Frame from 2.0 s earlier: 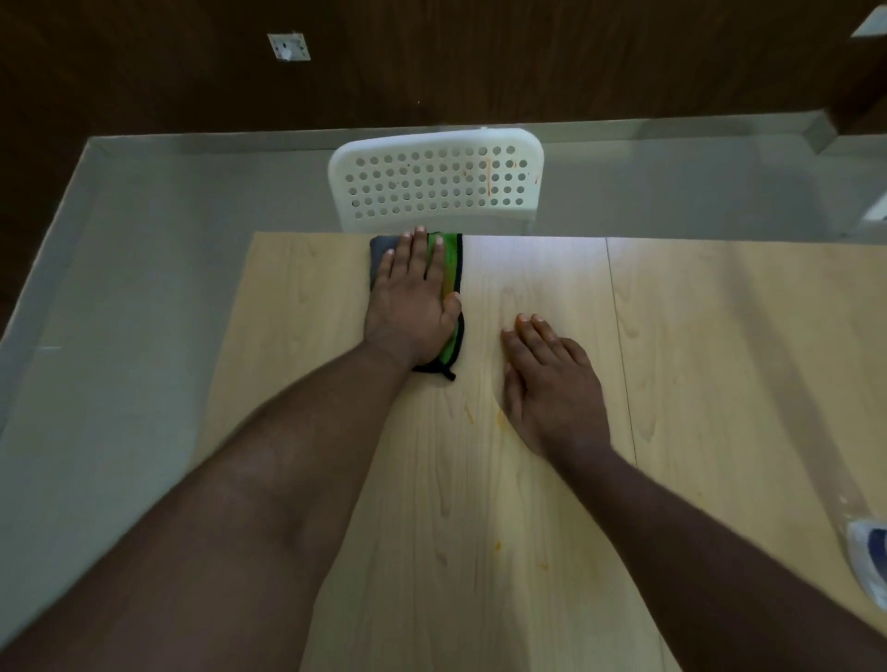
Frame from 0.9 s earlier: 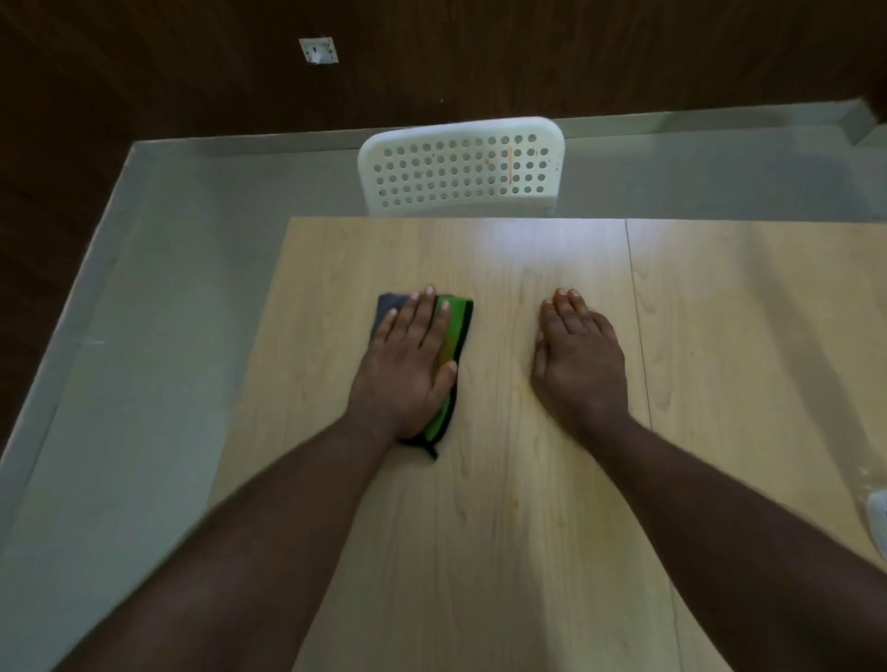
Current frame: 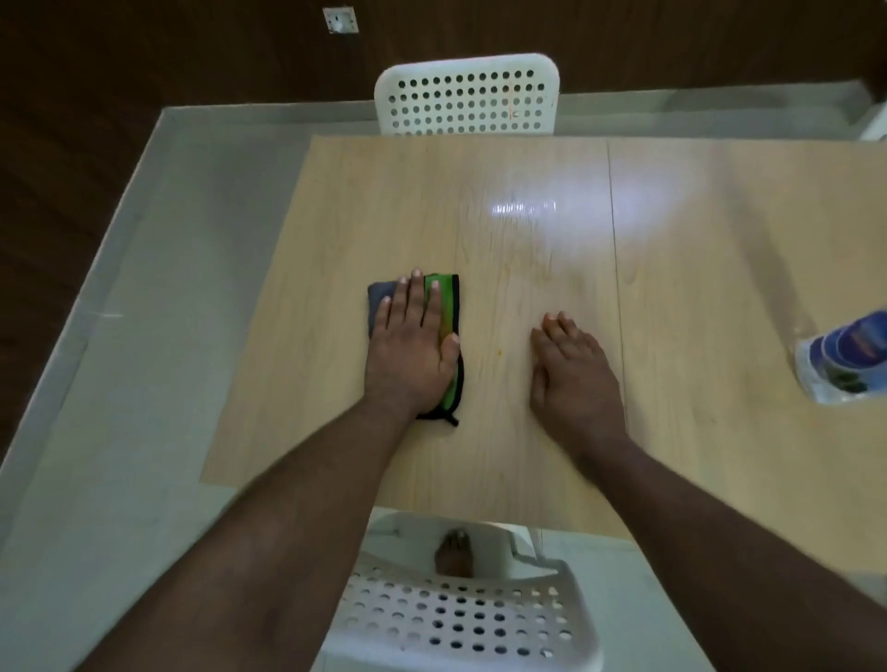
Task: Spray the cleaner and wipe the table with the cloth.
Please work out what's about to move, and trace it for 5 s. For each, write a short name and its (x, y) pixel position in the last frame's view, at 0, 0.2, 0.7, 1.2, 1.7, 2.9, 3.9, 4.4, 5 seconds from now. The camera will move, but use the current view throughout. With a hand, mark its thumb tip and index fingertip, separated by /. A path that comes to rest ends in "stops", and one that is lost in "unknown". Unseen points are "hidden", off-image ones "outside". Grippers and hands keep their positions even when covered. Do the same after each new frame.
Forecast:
grey and green cloth: (414, 346) (436, 428) (446, 471) (501, 504) (515, 500) (562, 368) (565, 178) (569, 172) (568, 170)
left hand: (448, 336)/(425, 287) (474, 418)/(454, 357) (432, 394)/(436, 348) (449, 360)/(451, 323) (457, 361)/(446, 315) (459, 250)/(440, 214) (463, 245)/(441, 210) stops
right hand: (538, 363)/(541, 325) (538, 361)/(541, 325) (460, 449)/(466, 401) (478, 483)/(518, 438) (490, 469)/(550, 444) (527, 351)/(541, 304) (534, 156)/(549, 128) stops

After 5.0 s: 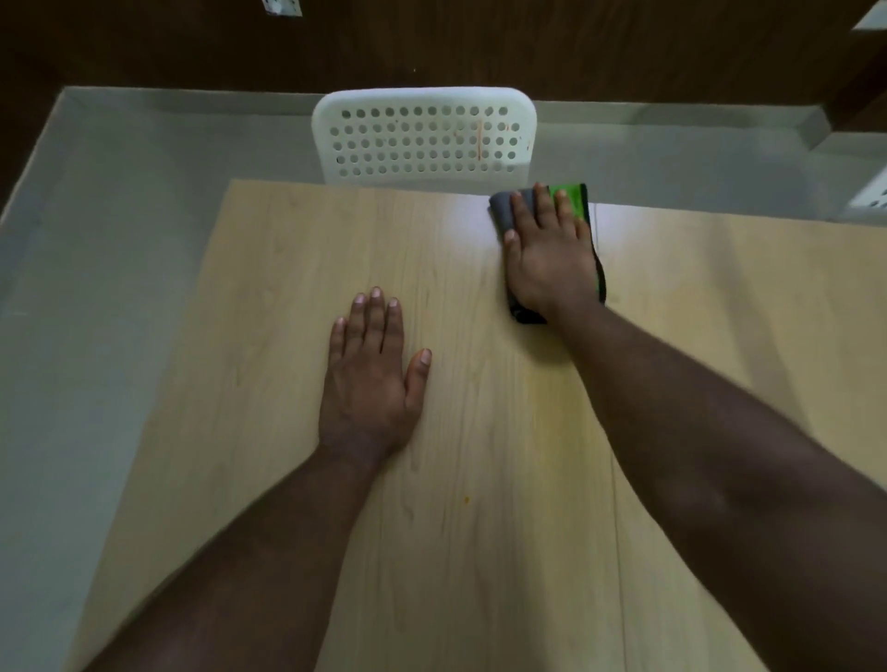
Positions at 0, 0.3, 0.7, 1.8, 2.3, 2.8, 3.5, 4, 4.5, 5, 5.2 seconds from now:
grey and green cloth: (549, 252) (484, 303) (500, 297) (451, 390) (397, 540) outside outside (281, 521) outside outside outside
left hand: (419, 351)/(386, 302) (418, 352)/(385, 304) (419, 350)/(383, 302) (340, 463)/(312, 403) (334, 463)/(305, 403) (333, 472)/(310, 416) (300, 612)/(278, 523) (255, 593)/(222, 514) (264, 623)/(229, 525) (275, 623)/(246, 535) (270, 620)/(244, 533)
right hand: (509, 230)/(521, 192) (438, 294)/(434, 248) (459, 275)/(460, 230) (432, 343)/(436, 293) (396, 475)/(370, 423) (369, 539)/(359, 469) outside/(349, 616) (292, 418)/(313, 360) (383, 584)/(391, 508) outside/(461, 624) (472, 607)/(503, 536)

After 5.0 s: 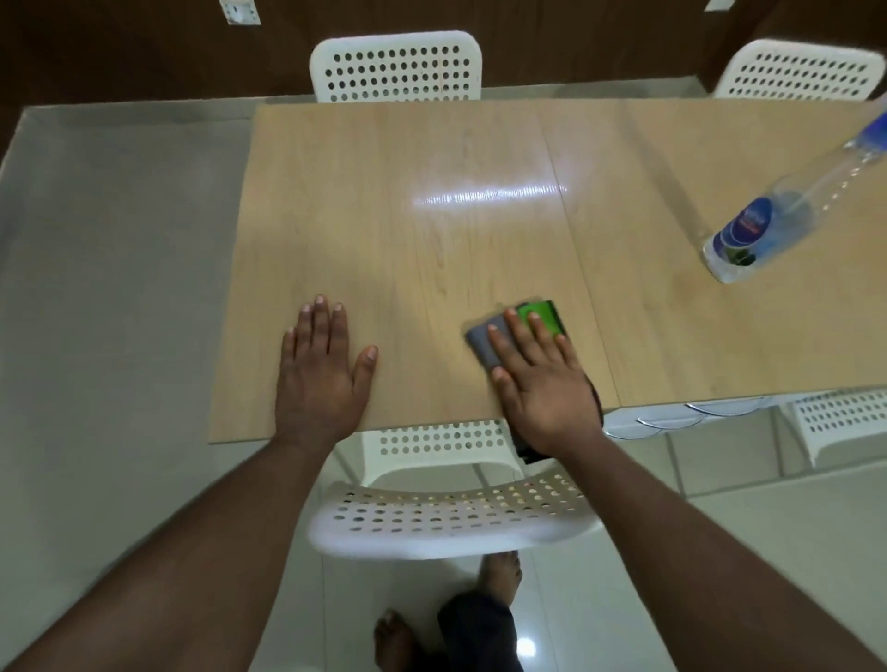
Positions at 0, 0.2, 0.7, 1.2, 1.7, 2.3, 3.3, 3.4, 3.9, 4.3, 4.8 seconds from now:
grey and green cloth: (535, 378) (539, 337) (395, 357) (308, 351) (360, 402) (515, 365) (507, 350) stops
clear spray bottle with blue nozzle: (790, 211) (790, 211) (790, 211) (790, 211) (790, 211) (790, 211) (790, 211) (790, 211) (794, 156) (707, 150) (655, 138)
left hand: (367, 348)/(332, 308) (364, 344)/(330, 307) (385, 363)/(341, 318) (330, 339)/(288, 311) (397, 387)/(337, 377) (587, 360)/(560, 311) (665, 297)/(643, 245) (677, 280)/(654, 228) (655, 197)/(632, 158) (636, 194)/(594, 134) (642, 190)/(586, 145)
right hand: (498, 367)/(495, 322) (501, 316)/(513, 276) (425, 315)/(420, 278) (413, 346)/(404, 308) (432, 329)/(418, 301) (629, 301)/(601, 288) (807, 254)/(802, 252) (821, 222)/(825, 208) (752, 110)/(760, 89) (663, 103)/(659, 101) (604, 92)/(606, 95)

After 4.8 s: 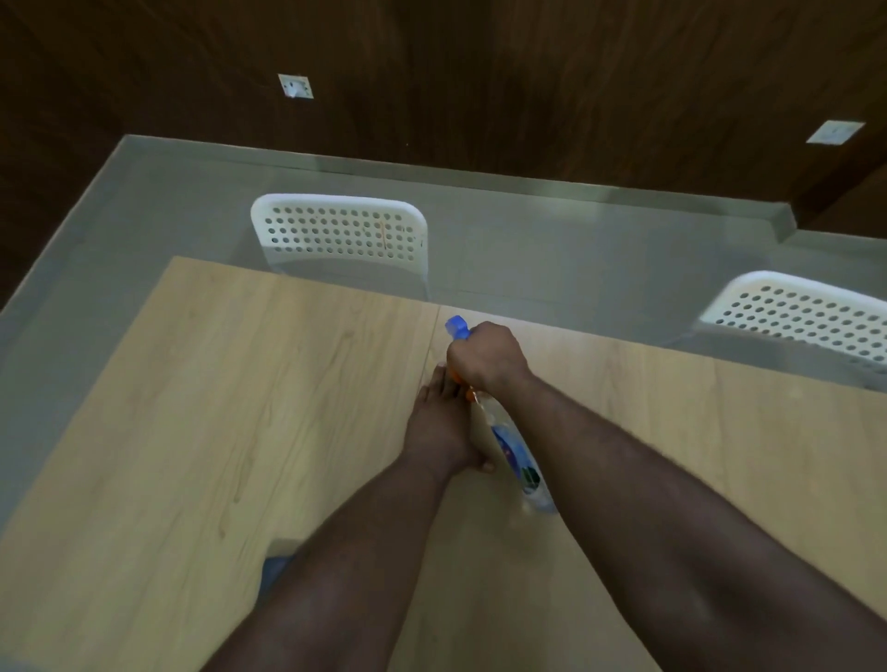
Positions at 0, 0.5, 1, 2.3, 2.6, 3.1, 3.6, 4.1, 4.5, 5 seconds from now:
clear spray bottle with blue nozzle: (504, 427) (589, 456) (710, 502) outside outside outside outside (547, 542) (660, 573) outside
left hand: (496, 464)/(465, 379) (503, 442)/(488, 363) (618, 494)/(600, 412) outside outside outside/(365, 651) (426, 639)/(390, 545) (501, 560)/(456, 473) (556, 554)/(506, 456) (532, 615)/(482, 505)
right hand: (462, 356)/(464, 360) (563, 376)/(565, 379) (715, 430)/(721, 426) outside outside outside (425, 636)/(429, 644) (511, 475)/(509, 474) (649, 493)/(648, 491) (554, 598)/(549, 593)

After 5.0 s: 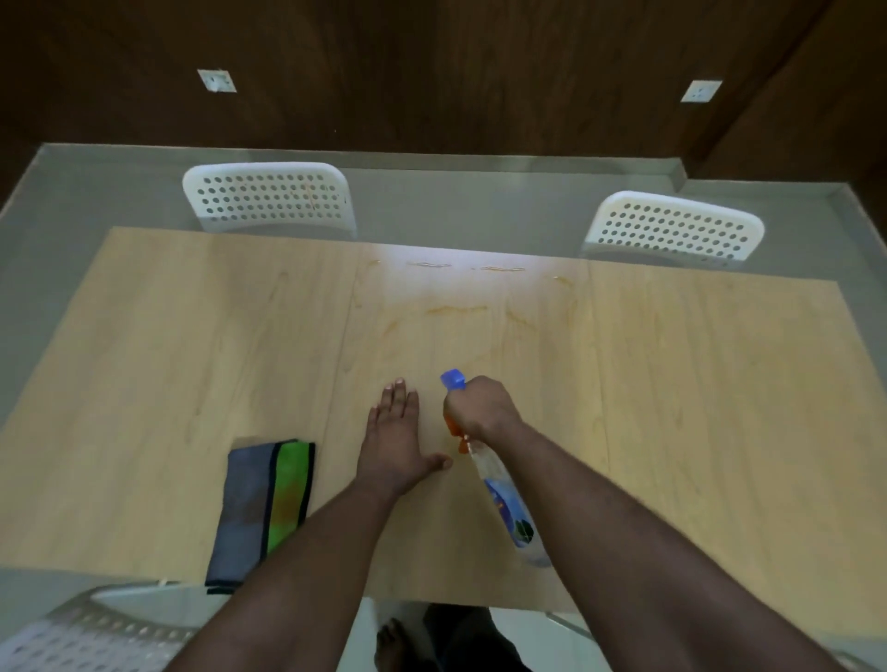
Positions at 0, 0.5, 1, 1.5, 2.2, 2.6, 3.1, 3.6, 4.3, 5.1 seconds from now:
grey and green cloth: (262, 513) (262, 513) (262, 513) (262, 513) (262, 513) (262, 513) (262, 513) (262, 513) (262, 513) (296, 425)
clear spray bottle with blue nozzle: (498, 481) (549, 519) (493, 572) (497, 604) (596, 552) (686, 453) (689, 447) (694, 456) stops
left hand: (451, 456)/(407, 383) (463, 507)/(423, 421) (430, 542)/(389, 457) (414, 573)/(374, 485) (544, 533)/(532, 455) (606, 510)/(599, 434) (607, 510)/(599, 437) (571, 533)/(563, 462) (337, 515)/(329, 475) (322, 405)/(309, 367)
right hand: (455, 419)/(454, 422) (534, 452)/(533, 452) (453, 525)/(449, 524) (458, 551)/(450, 557) (630, 520)/(620, 515) (751, 456)/(758, 432) (758, 454)/(770, 419) (692, 531)/(756, 511) (387, 523)/(390, 476) (365, 455)/(371, 411)

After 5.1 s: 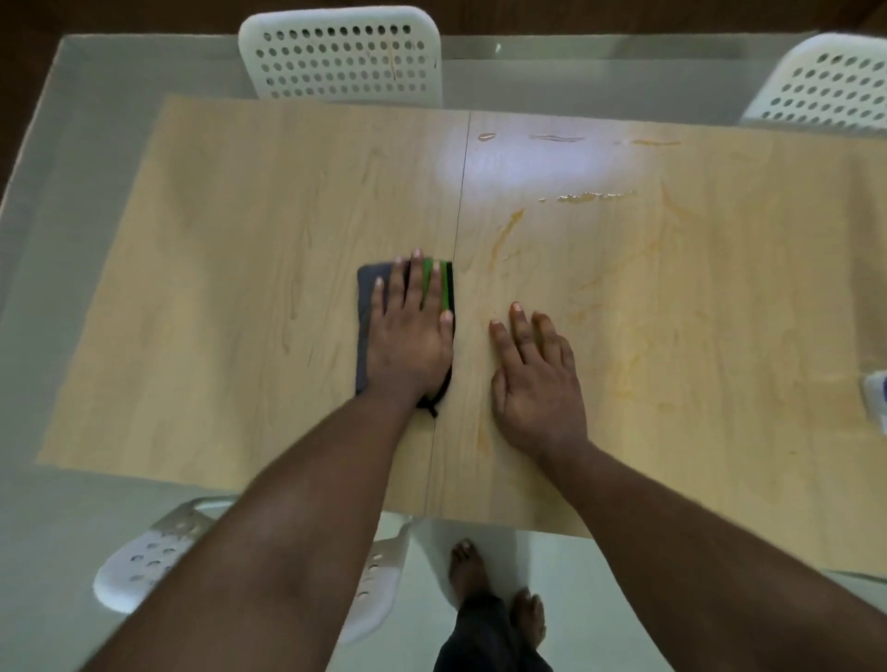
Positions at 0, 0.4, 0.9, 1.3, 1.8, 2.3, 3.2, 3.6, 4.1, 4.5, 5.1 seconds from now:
grey and green cloth: (406, 334) (428, 405) (422, 303) (434, 171) (427, 155) (419, 162) (456, 252) (434, 289) (401, 380) (432, 469) (444, 441)
left hand: (443, 309)/(425, 262) (470, 386)/(457, 331) (456, 280)/(437, 231) (465, 148)/(452, 106) (461, 130)/(448, 92) (454, 139)/(443, 98) (497, 235)/(491, 186) (469, 265)/(454, 217) (438, 361)/(428, 311) (472, 455)/(460, 398) (483, 424)/(470, 369)
right hand: (499, 368)/(505, 317) (502, 366)/(508, 319) (512, 233)/(515, 206) (514, 210)/(517, 176) (516, 210)/(519, 177) (516, 210)/(522, 176) (528, 206)/(533, 186) (539, 317)/(540, 286) (545, 327)/(542, 290) stops

